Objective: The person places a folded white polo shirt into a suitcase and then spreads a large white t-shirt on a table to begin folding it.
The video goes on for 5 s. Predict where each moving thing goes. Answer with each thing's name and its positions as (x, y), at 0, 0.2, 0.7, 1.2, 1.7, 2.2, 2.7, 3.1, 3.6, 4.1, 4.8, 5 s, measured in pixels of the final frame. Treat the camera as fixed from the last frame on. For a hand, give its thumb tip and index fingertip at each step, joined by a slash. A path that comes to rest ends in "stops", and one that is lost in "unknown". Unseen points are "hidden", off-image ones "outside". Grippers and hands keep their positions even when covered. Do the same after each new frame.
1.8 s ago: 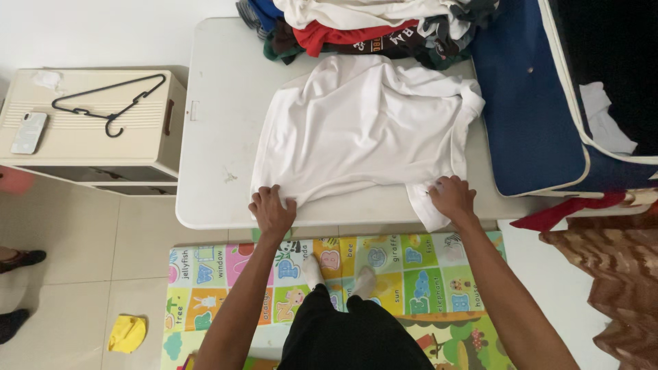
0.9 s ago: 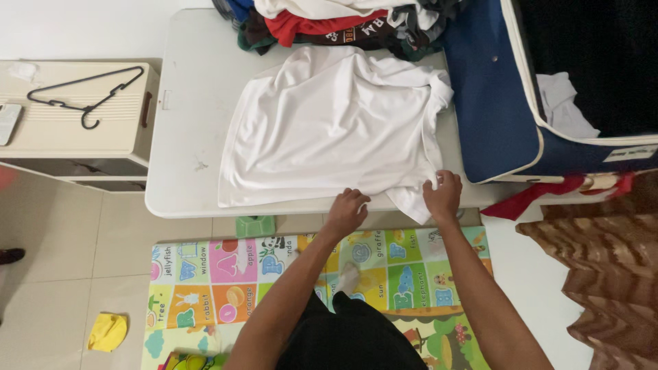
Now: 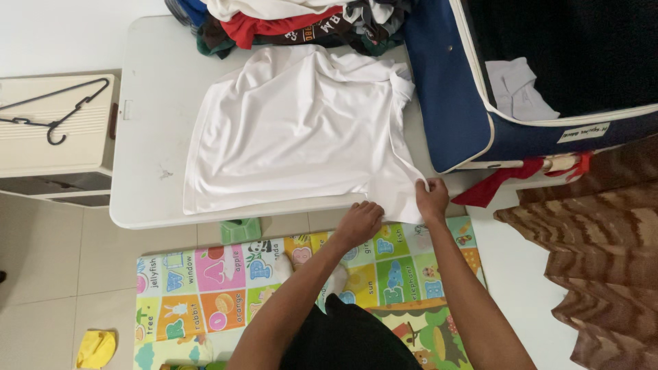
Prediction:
large white shirt: (300, 132) (302, 133) (295, 127) (291, 124) (296, 135) (294, 129) (298, 133) (297, 125) (293, 118) (279, 112) (279, 125) (280, 126)
left hand: (381, 219)/(379, 215) (377, 213)/(378, 205) (339, 195)/(339, 180) (260, 158)/(259, 141) (239, 120)/(232, 98) (226, 98)/(219, 85) (238, 101)/(214, 83) (244, 94)/(212, 68) (219, 72)/(198, 56) (217, 72)/(201, 56) (241, 131)/(227, 115) (239, 134)/(226, 117)
right hand: (420, 182)/(425, 183) (429, 184)/(436, 183) (373, 178)/(370, 168) (334, 146)/(336, 132) (318, 122)/(329, 101) (326, 107)/(339, 98) (328, 94)/(352, 82) (310, 84)/(323, 68) (279, 78)/(283, 61) (275, 65)/(281, 48) (344, 122)/(364, 104) (346, 126)/(370, 112)

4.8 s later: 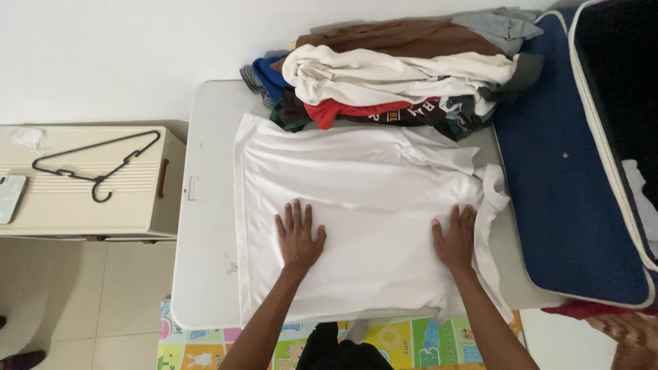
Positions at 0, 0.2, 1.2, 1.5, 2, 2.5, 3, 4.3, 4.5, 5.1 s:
large white shirt: (362, 221) (362, 221) (357, 240) (356, 245) (361, 243) (358, 242) (360, 238) stops
left hand: (322, 227)/(307, 206) (319, 230)/(306, 208) (301, 269)/(288, 249) (345, 267)/(333, 244) (364, 265)/(355, 242) (405, 257)/(407, 242) (499, 228)/(496, 215) (475, 215)/(470, 209) (485, 197)/(474, 202) (481, 198)/(479, 193)
right hand: (433, 223)/(456, 205) (434, 227)/(460, 213) (413, 267)/(441, 248) (431, 270)/(455, 251) (447, 267)/(474, 254) (518, 244)/(524, 234) (480, 253)/(478, 244) (497, 235)/(497, 233) (500, 234)/(502, 234) (503, 211)/(501, 210)

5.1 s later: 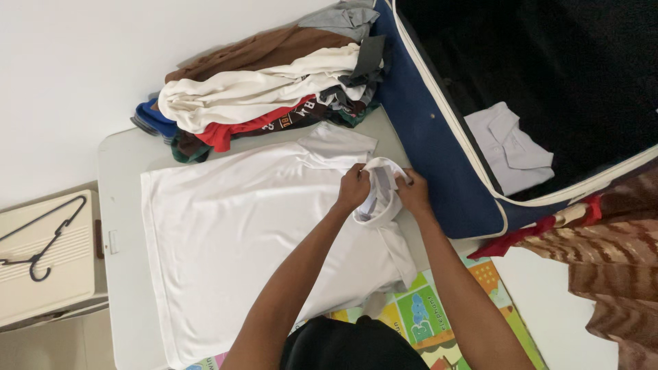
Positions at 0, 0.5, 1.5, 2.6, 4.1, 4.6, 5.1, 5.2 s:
large white shirt: (276, 238) (274, 241) (274, 240) (274, 239) (268, 248) (270, 251) (269, 257) (270, 258)
left hand: (364, 170)/(366, 166) (361, 171)/(365, 167) (356, 174)/(359, 168) (323, 194)/(322, 182) (207, 279)/(191, 267) (245, 277)/(232, 262) (312, 281)/(305, 262) (349, 288)/(350, 269)
right hand: (395, 174)/(396, 174) (394, 171)/(391, 175) (395, 179)/(396, 176) (363, 217)/(373, 199) (330, 240)/(347, 216) (350, 259)/(361, 237) (385, 277)/(385, 265) (393, 273)/(399, 261)

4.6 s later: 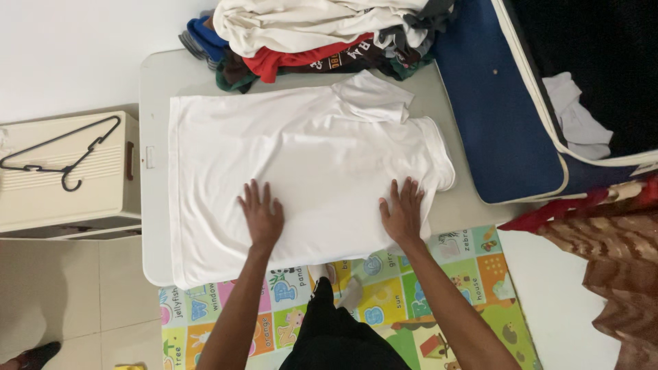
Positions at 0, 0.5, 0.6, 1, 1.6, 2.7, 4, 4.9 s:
left hand: (276, 200)/(266, 183) (342, 215)/(338, 195) (378, 227)/(381, 209) (404, 235)/(406, 215) (397, 238)/(402, 219) (391, 220)/(387, 198) (272, 142)/(262, 129) (274, 156)/(262, 141)
right hand: (382, 201)/(396, 181) (417, 220)/(420, 208) (425, 219)/(435, 206) (430, 210)/(432, 210) (446, 213)/(442, 209) (438, 190)/(462, 174) (362, 137)/(382, 117) (357, 155)/(380, 130)

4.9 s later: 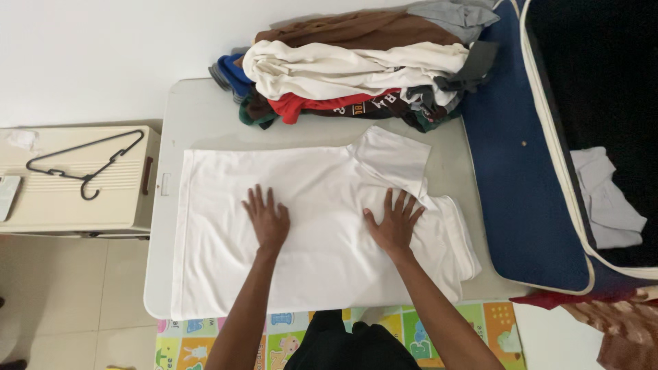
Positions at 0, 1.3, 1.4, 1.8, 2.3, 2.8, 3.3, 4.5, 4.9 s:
left hand: (279, 205)/(270, 188) (402, 144)/(393, 122) (398, 144)/(391, 124) (316, 179)/(315, 162) (296, 190)/(286, 170) (294, 189)/(285, 169) (283, 188)/(268, 169) (305, 234)/(301, 217) (237, 237)/(227, 222)
right hand: (366, 213)/(392, 190) (381, 200)/(409, 184) (380, 201)/(409, 185) (380, 195)/(404, 179) (363, 195)/(377, 175) (363, 192)/(375, 174) (385, 187)/(399, 169) (327, 224)/(335, 203) (398, 211)/(410, 193)

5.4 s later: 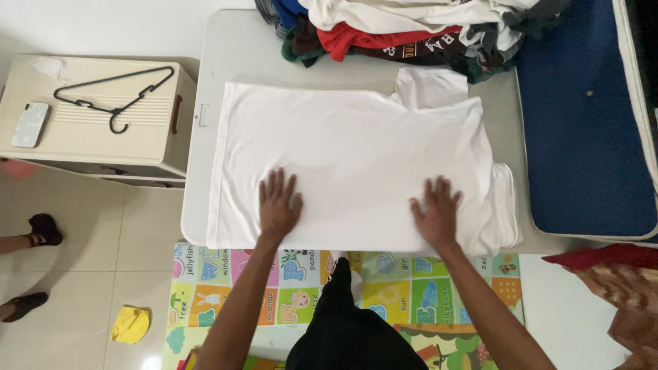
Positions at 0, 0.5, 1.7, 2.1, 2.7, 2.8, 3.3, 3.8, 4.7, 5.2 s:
large white shirt: (354, 170) (354, 169) (361, 171) (361, 171) (365, 164) (365, 159) (369, 150) (368, 148) (359, 173) (362, 185)
left hand: (300, 195)/(293, 174) (310, 202)/(304, 183) (292, 161)/(289, 142) (291, 129)/(296, 106) (282, 104)/(286, 93) (282, 99)/(285, 91) (282, 80)/(283, 71) (281, 77)/(282, 69) (264, 124)/(260, 116) (247, 137)/(248, 128)
right hand: (411, 202)/(430, 178) (403, 205)/(414, 186) (428, 159)/(437, 141) (433, 133)/(435, 110) (437, 117)/(439, 111) (436, 110)/(438, 103) (434, 87)/(434, 81) (437, 82)/(432, 68) (444, 128)/(449, 119) (446, 156)/(448, 146)

